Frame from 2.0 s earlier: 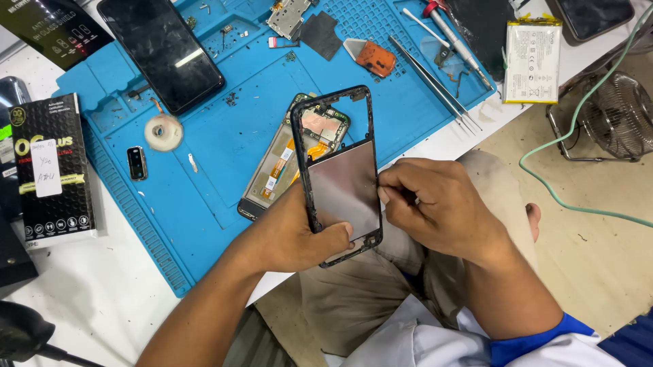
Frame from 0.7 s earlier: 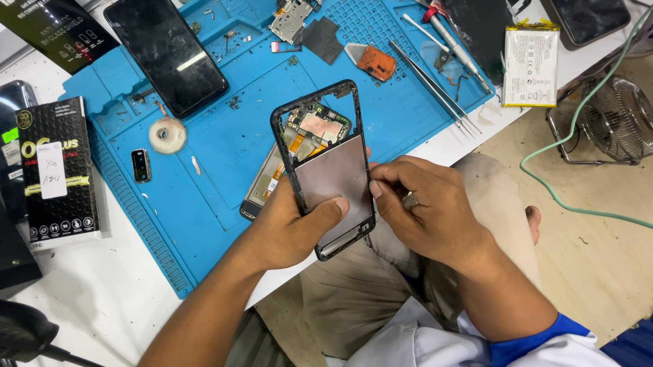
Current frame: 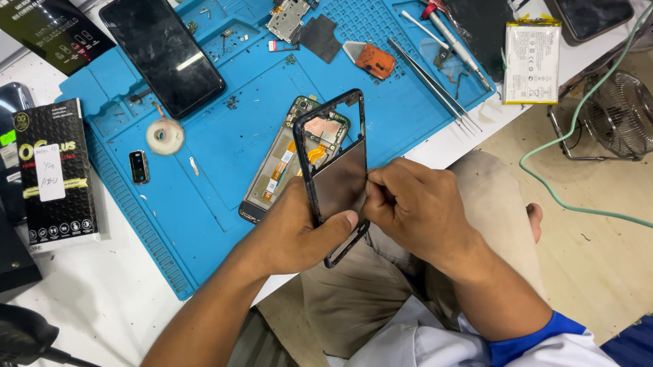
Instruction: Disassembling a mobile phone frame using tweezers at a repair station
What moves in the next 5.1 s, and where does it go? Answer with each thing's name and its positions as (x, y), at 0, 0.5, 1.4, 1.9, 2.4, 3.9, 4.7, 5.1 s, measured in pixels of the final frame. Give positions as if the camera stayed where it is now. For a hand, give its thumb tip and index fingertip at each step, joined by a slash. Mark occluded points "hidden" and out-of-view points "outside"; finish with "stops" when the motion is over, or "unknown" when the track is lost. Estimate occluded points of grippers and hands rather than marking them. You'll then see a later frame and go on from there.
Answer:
left hand: (349, 212)/(341, 226) (337, 205)/(345, 211) (344, 203)/(353, 212) (358, 208)/(346, 221) (339, 207)/(336, 224) (344, 200)/(342, 219) (348, 207)/(342, 223) (334, 205)/(350, 203)
right hand: (375, 177)/(378, 188) (376, 176)/(374, 189) (375, 183)/(371, 181) (372, 179)/(379, 188) (381, 177)/(381, 186) (375, 179)/(367, 181) (378, 177)/(377, 185) (384, 180)/(371, 186)

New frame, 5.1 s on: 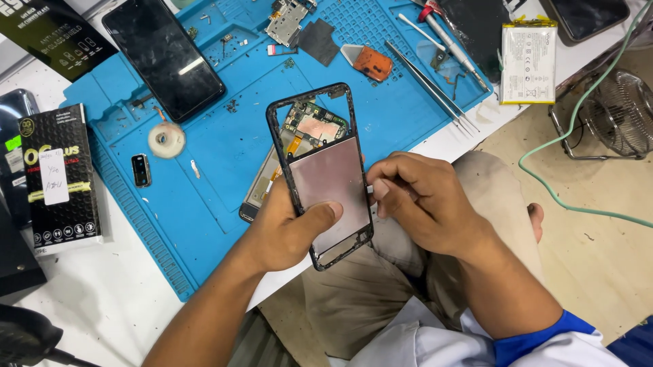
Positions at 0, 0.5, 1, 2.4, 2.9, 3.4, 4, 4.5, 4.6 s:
black phone frame with metal plate: (321, 177) (328, 181) (333, 178) (317, 178) (326, 179) (318, 186) (324, 189) (341, 188) (332, 184)
left hand: (332, 206)/(347, 204) (348, 199)/(352, 214) (337, 205)/(333, 231) (337, 210)/(355, 159) (345, 209)/(313, 226) (338, 215)/(341, 187) (345, 221)/(353, 189) (360, 220)/(334, 232) (350, 211)/(357, 210)
right hand: (381, 181)/(368, 187) (371, 182)/(369, 188) (372, 176)/(376, 186) (385, 184)/(383, 187) (374, 176)/(371, 177) (381, 174)/(375, 175) (383, 175)/(379, 175) (389, 183)/(385, 184) (384, 176)/(381, 183)

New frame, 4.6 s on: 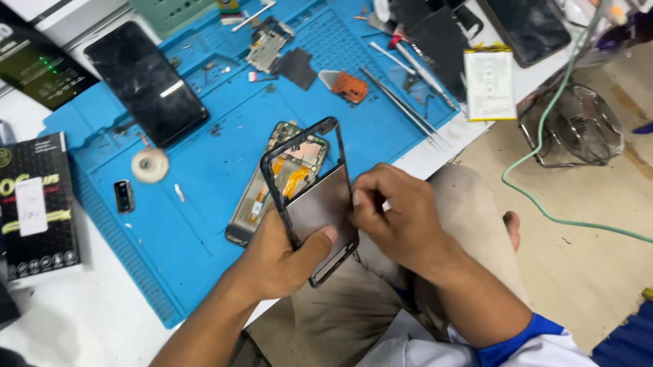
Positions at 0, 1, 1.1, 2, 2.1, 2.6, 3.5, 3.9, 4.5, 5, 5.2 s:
black phone frame with metal plate: (312, 201) (320, 200) (323, 199) (305, 200) (305, 199) (308, 198) (303, 189) (287, 181) (264, 171) stops
metal tweezers: (401, 106) (401, 106) (401, 106) (401, 106) (401, 106) (401, 106) (401, 106) (398, 108) (410, 203) (388, 215) (380, 222)
left hand: (330, 225)/(337, 224) (332, 235)/(307, 263) (335, 236)/(304, 261) (322, 227)/(347, 188) (322, 226)/(343, 179) (327, 227)/(343, 196) (318, 209)/(322, 195) (304, 201)/(318, 159) (286, 181)/(302, 140) (285, 183)/(301, 142) (286, 186)/(302, 144)
right hand: (361, 191)/(359, 198) (355, 187)/(357, 196) (357, 187)/(359, 197) (386, 186)/(394, 216) (368, 205)/(379, 211) (360, 208)/(359, 208) (412, 138)/(409, 122) (414, 124)/(412, 107) (374, 194)/(393, 189) (360, 197)/(370, 196) (356, 202)/(368, 203)

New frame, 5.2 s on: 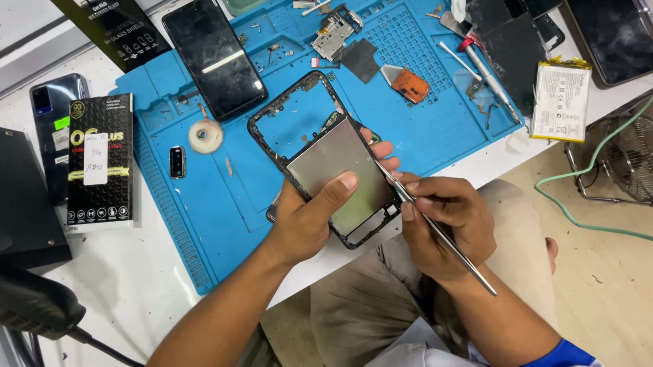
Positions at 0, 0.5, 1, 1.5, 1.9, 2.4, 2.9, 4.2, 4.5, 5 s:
black phone frame with metal plate: (326, 161) (323, 162) (324, 162) (327, 164) (325, 162) (329, 163) (331, 164) (322, 169) (325, 171) (332, 175)
metal tweezers: (436, 227) (422, 225) (421, 222) (423, 216) (430, 226) (427, 217) (437, 221) (423, 222) stops
left hand: (351, 177)/(367, 137) (351, 179)/(367, 141) (354, 179)/(369, 144) (357, 182)/(372, 144) (354, 180)/(369, 141) (357, 181)/(374, 144) (359, 184)/(376, 144) (334, 161)/(353, 125) (336, 165)/(360, 136) (349, 174)/(368, 144)
right hand: (410, 204)/(424, 206) (407, 201)/(414, 204) (405, 201)/(415, 203) (405, 198)/(416, 198) (415, 209)/(425, 209) (406, 196)/(416, 200) (423, 208)/(435, 205) (401, 202)/(412, 199) (399, 200)/(411, 204) (399, 196)/(412, 202)

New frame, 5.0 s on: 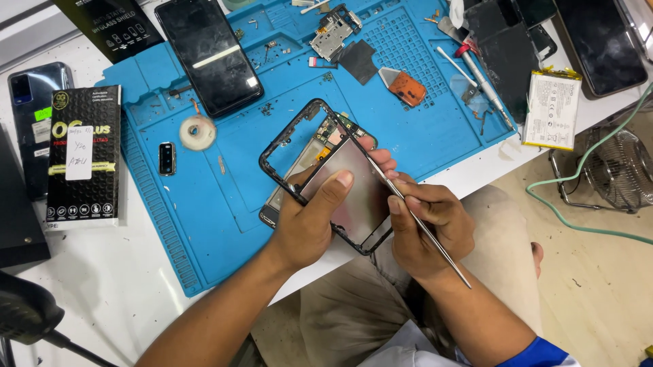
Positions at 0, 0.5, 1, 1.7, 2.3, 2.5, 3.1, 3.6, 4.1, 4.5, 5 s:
black phone frame with metal plate: (331, 176) (330, 177) (332, 179) (342, 183) (337, 179) (336, 180) (343, 185) (345, 185) (327, 177) (332, 181) (333, 183)
metal tweezers: (418, 221) (431, 223) (428, 219) (425, 213) (441, 223) (441, 224) (426, 215) (448, 212) (426, 223) (430, 221) (423, 221)
left hand: (348, 176)/(367, 146) (340, 171)/(364, 139) (347, 177)/(369, 146) (361, 185)/(381, 153) (347, 176)/(368, 142) (346, 176)/(368, 142) (360, 186)/(382, 153) (359, 189)/(382, 158) (340, 172)/(353, 128) (343, 172)/(361, 136) (350, 178)/(369, 146)
right hand: (395, 198)/(409, 205) (416, 204)/(425, 207) (409, 203)/(419, 201) (405, 199)/(420, 202) (426, 205)/(435, 209) (425, 203)/(434, 208) (406, 202)/(420, 203) (435, 195)/(447, 200) (391, 200)/(407, 197) (401, 196)/(412, 196) (397, 197)/(408, 199)

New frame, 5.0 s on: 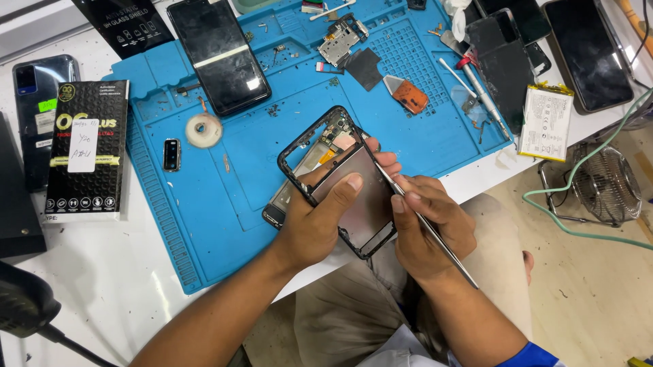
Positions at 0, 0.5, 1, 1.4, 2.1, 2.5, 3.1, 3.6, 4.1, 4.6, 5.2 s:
metal tweezers: (424, 222) (423, 221) (437, 218) (442, 220) (430, 220) (428, 218) (435, 221) (433, 218) (440, 213) (436, 216) (435, 224)
left hand: (358, 178)/(376, 148) (366, 184)/(384, 155) (367, 185)/(386, 152) (359, 177)/(376, 147) (359, 177)/(375, 147) (365, 181)/(382, 153) (356, 178)/(375, 147) (367, 183)/(386, 154) (366, 186)/(386, 157) (361, 183)/(380, 153) (366, 186)/(392, 166)
right hand: (400, 199)/(411, 201) (399, 197)/(412, 202) (415, 200)/(426, 200) (423, 198)/(432, 197) (402, 197)/(413, 198) (399, 195)/(411, 199) (412, 199)/(420, 202) (404, 193)/(415, 199) (416, 195)/(425, 193) (410, 195)/(419, 196) (403, 192)/(415, 201)

